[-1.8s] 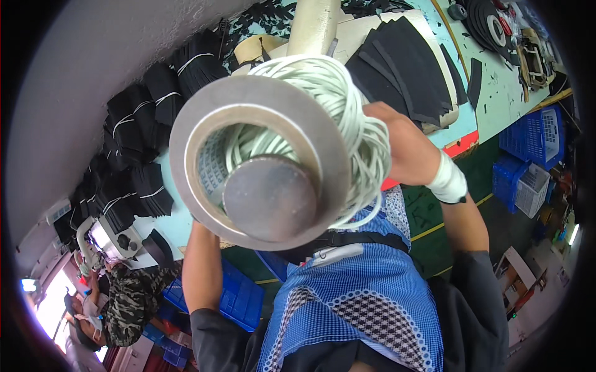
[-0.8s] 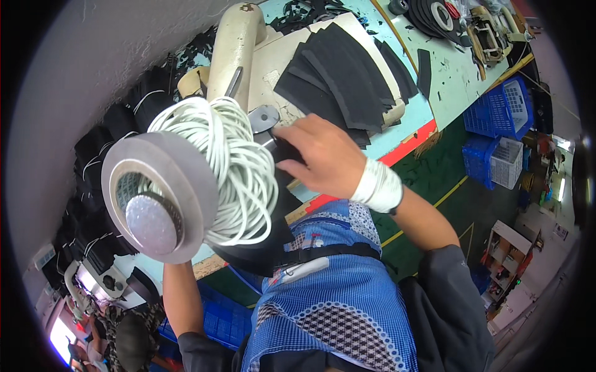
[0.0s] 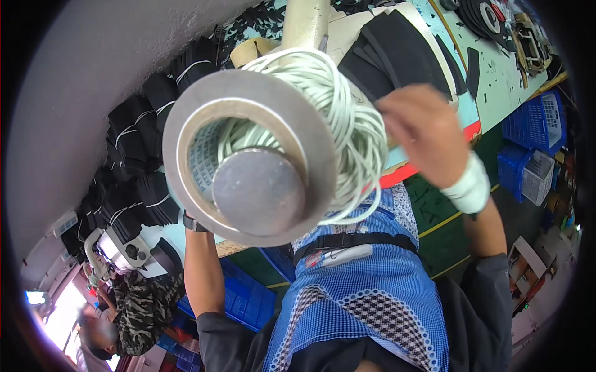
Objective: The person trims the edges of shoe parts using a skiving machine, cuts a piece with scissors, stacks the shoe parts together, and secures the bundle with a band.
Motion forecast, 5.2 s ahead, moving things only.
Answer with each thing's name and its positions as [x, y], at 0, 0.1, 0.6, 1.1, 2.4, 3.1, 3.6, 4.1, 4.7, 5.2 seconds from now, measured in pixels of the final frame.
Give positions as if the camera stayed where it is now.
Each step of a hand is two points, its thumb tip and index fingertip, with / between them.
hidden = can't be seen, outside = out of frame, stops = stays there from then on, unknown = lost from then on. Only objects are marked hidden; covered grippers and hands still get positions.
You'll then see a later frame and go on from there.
stack of black shoe parts: [396, 54] [396, 54] [396, 54] [396, 54] [385, 81] [435, 145] [445, 171] [435, 149] [479, 207] [440, 223]
left hand: [239, 169]/[242, 156] [252, 167]/[255, 154] [245, 170]/[247, 162] [240, 170]/[241, 166] [381, 196]/[381, 193] [431, 154]/[413, 128] [419, 161]/[404, 139] [436, 174]/[409, 145] [497, 215]/[479, 138] [450, 212]/[437, 165]
right hand: [393, 121]/[392, 105] [357, 142]/[355, 122] [355, 138]/[355, 116] [362, 140]/[365, 126] [398, 120]/[417, 72] [458, 171]/[455, 120] [505, 137]/[491, 127] [467, 179]/[446, 143] [483, 199]/[447, 204] [443, 204]/[414, 218]

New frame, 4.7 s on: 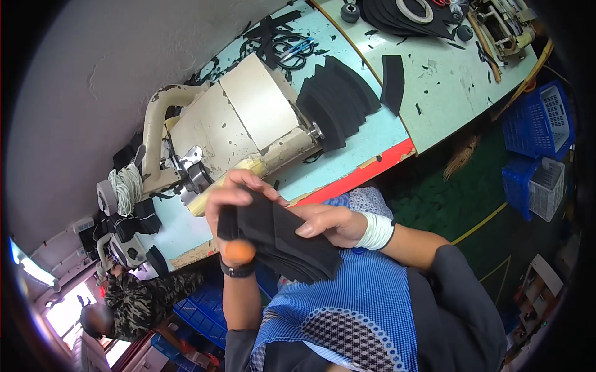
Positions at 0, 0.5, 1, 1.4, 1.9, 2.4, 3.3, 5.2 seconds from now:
stack of black shoe parts: [277, 237] [260, 248] [206, 236] [226, 265] [207, 232] [200, 241] [217, 256] [228, 235]
left hand: [259, 245]/[246, 172] [252, 238]/[250, 198] [212, 259]/[221, 234] [222, 273]/[227, 249] [200, 233]/[200, 233] [186, 223]/[193, 217] [209, 265]/[216, 248] [199, 201]/[201, 210]
right hand: [299, 230]/[268, 232] [262, 231]/[248, 241] [221, 257]/[221, 254] [222, 254]/[226, 244] [213, 187]/[220, 181] [246, 204]/[250, 196] [223, 238]/[225, 231] [231, 196]/[226, 187]

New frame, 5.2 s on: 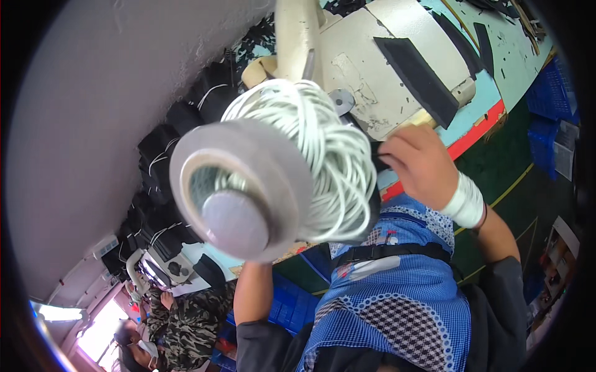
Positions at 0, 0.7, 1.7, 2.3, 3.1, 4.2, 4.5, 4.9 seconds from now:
stack of black shoe parts: [365, 219] hidden [370, 252] [315, 251] [341, 223] [323, 212] [326, 213] [316, 237]
left hand: [311, 181]/[309, 194] [287, 198]/[290, 203] [352, 266]/[356, 246] [297, 221]/[296, 222] [305, 186]/[302, 186] [284, 206]/[285, 211] [295, 195]/[290, 207] [274, 205]/[271, 205]
right hand: [391, 162]/[386, 149] [426, 171]/[422, 154] [387, 136]/[393, 128] [407, 81]/[390, 56] [371, 151]/[367, 131] [437, 124]/[440, 110] [361, 156]/[357, 124] [433, 188]/[429, 179]

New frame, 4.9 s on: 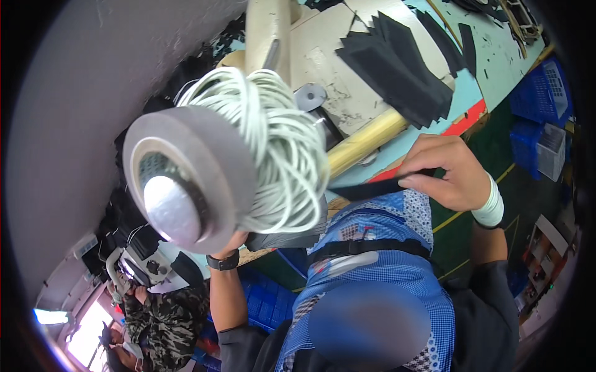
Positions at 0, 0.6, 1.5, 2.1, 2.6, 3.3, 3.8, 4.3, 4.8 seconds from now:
stack of black shoe parts: [291, 236] [310, 241] [351, 251] [254, 246] [287, 241] [293, 232] [318, 209] [287, 248] [301, 227]
left hand: [248, 204]/[245, 204] [257, 203]/[259, 205] [329, 257]/[332, 238] [228, 236]/[220, 251] [257, 212]/[262, 212] [245, 215]/[245, 217] [271, 183]/[268, 192] [255, 211]/[256, 204] [256, 207]/[257, 212]
right hand: [404, 184]/[401, 175] [402, 179]/[397, 168] [385, 121]/[385, 112] [348, 148]/[345, 134] [353, 153]/[347, 142] [373, 156]/[375, 149] [356, 152]/[348, 133] [396, 176]/[387, 165] [408, 171]/[402, 156]

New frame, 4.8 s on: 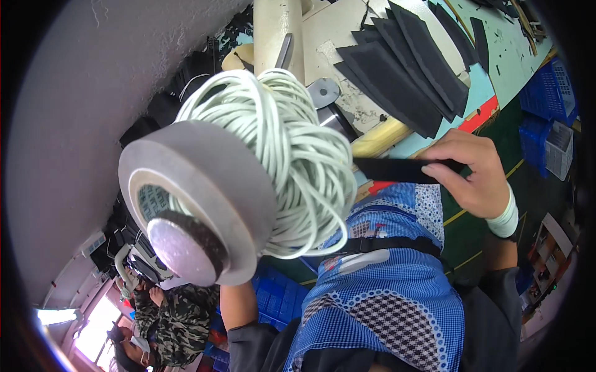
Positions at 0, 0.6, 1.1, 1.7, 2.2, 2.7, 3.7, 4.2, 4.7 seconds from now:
stack of black shoe parts: [315, 223] [339, 194] [297, 241] [331, 205] [329, 202] [288, 241] [294, 228] [281, 235] [403, 71]
left hand: [270, 200]/[270, 206] [279, 188]/[281, 194] [276, 213]/[272, 219] [289, 178]/[284, 188] [280, 177]/[271, 186] [274, 195]/[270, 203] [292, 176]/[286, 188] [278, 186]/[282, 185] [274, 175]/[275, 179]
right hand: [428, 171]/[422, 155] [449, 120]/[449, 106] [362, 131]/[364, 123] [401, 141]/[398, 121] [351, 149]/[346, 118] [389, 136]/[386, 123] [350, 150]/[347, 123] [384, 129]/[380, 111] [353, 147]/[347, 122]

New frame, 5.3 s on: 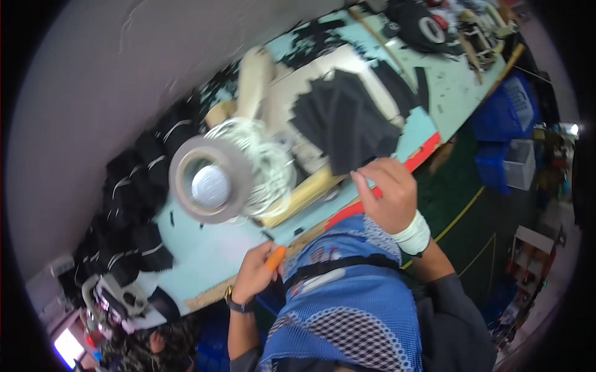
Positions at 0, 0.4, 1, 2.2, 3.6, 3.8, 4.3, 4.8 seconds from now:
single curved black shoe part: [422, 88] [422, 88] [430, 83] [422, 151] [442, 135] stops
large black scissors: hidden hidden [348, 51] [338, 46] [472, 138] stops
left hand: [284, 247]/[284, 260] [333, 242]/[330, 247] [410, 195]/[404, 200] [409, 152]/[402, 143] [424, 125]/[420, 119] [426, 129]/[420, 122] stops
right hand: [363, 172]/[368, 169] [419, 116]/[422, 117] [426, 92]/[428, 100] [343, 64]/[341, 59] [466, 174]/[444, 170] [468, 170]/[449, 172] [463, 169]/[448, 170] [460, 166]/[450, 171]

